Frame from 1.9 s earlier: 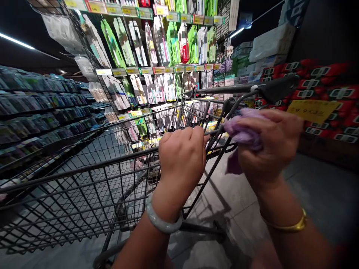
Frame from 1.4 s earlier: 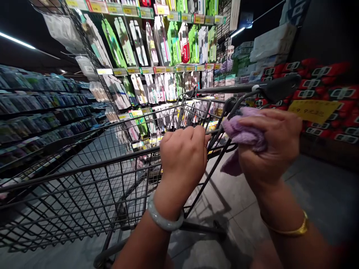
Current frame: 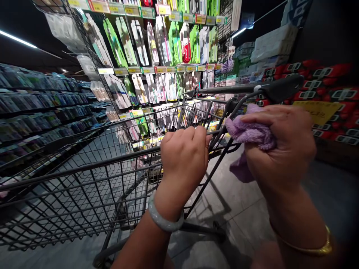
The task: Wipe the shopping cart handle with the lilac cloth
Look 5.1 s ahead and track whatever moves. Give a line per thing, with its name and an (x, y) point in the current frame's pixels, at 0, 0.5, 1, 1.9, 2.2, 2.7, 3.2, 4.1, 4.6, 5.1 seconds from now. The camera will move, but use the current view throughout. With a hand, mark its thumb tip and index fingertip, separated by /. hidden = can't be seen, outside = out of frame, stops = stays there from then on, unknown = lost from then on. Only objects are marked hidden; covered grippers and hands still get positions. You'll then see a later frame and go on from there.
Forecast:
lilac cloth: (251, 136) (251, 139) (243, 144) (266, 129) (230, 127) (225, 134) (238, 140) (237, 138) (245, 136) (233, 139)
right hand: (246, 136)/(239, 121) (251, 137)/(240, 123) (245, 143)/(231, 131) (249, 132)/(260, 112) (214, 144)/(217, 128) (216, 144)/(215, 135) (231, 140)/(231, 128) (231, 138)/(231, 126) (238, 135)/(240, 122) (227, 141)/(229, 129)

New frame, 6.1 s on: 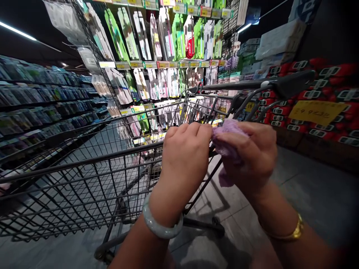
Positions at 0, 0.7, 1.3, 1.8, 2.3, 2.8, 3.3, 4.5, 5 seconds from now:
lilac cloth: (229, 140) (218, 144) (211, 140) (215, 140) (216, 142) (220, 142) (218, 144) (205, 150) (205, 150)
left hand: (204, 139)/(209, 132) (195, 130)/(179, 149) (191, 131)/(181, 147) stops
right hand: (221, 145)/(221, 135) (213, 148)/(208, 140) (203, 144)/(200, 135) (207, 143)/(206, 133) (208, 146)/(208, 136) (212, 144)/(212, 134) (211, 146)/(210, 137) (200, 153)/(196, 148) (199, 154)/(195, 149)

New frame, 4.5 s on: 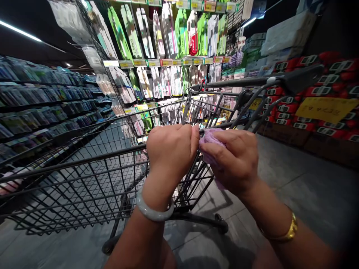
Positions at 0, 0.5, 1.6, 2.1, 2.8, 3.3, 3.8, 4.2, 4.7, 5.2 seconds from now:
lilac cloth: (212, 147) (212, 147) (205, 149) (208, 147) (222, 145) (225, 142) (226, 141) (222, 143) (223, 143) (225, 141)
right hand: (207, 150)/(204, 145) (205, 152)/(203, 146) (200, 159)/(197, 156) (202, 158)/(200, 154) (215, 149)/(212, 140) (218, 145)/(216, 138) (220, 144)/(219, 136) (218, 146)/(215, 139) (217, 146)/(214, 139) (219, 145)/(218, 135)

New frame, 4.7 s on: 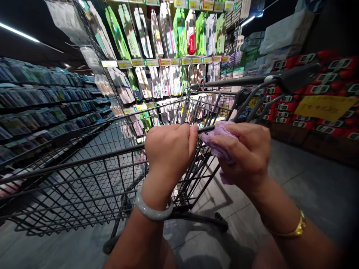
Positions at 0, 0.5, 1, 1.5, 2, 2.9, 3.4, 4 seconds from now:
lilac cloth: (220, 142) (223, 140) (226, 139) (221, 140) (220, 140) (222, 139) (233, 130) (282, 93)
left hand: (197, 127)/(186, 143) (197, 127)/(185, 143) (197, 127)/(185, 143) (197, 127)/(186, 143) (197, 127)/(186, 143) (195, 128)/(185, 144) (195, 129)/(182, 148) (212, 116)/(195, 143)
right hand: (215, 145)/(212, 138) (217, 144)/(215, 135) (219, 142)/(220, 132) (216, 144)/(213, 135) (214, 145)/(212, 135) (217, 142)/(216, 131) (227, 132)/(226, 120) (267, 88)/(260, 76)

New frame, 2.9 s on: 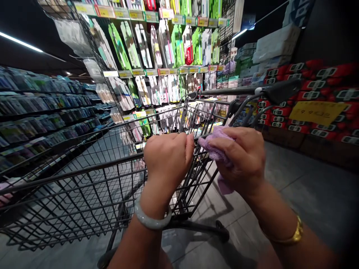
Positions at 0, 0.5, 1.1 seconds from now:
lilac cloth: (217, 147) (226, 139) (268, 107)
left hand: (192, 136)/(183, 151) (192, 138)/(180, 156) (207, 126)/(192, 151)
right hand: (213, 149)/(212, 139) (221, 140)/(220, 129) (255, 102)/(248, 92)

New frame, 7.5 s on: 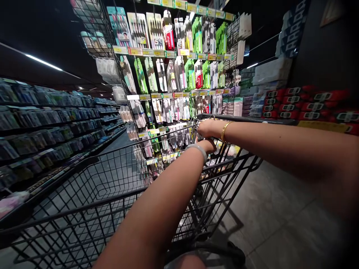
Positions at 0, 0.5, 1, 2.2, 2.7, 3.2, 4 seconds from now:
lilac cloth: hidden (214, 128) (225, 137) (241, 120) hidden hidden (268, 127)
right hand: (201, 138)/(201, 132) (220, 134)/(219, 137) (234, 140)/(235, 142) (240, 121)/(239, 115) unknown

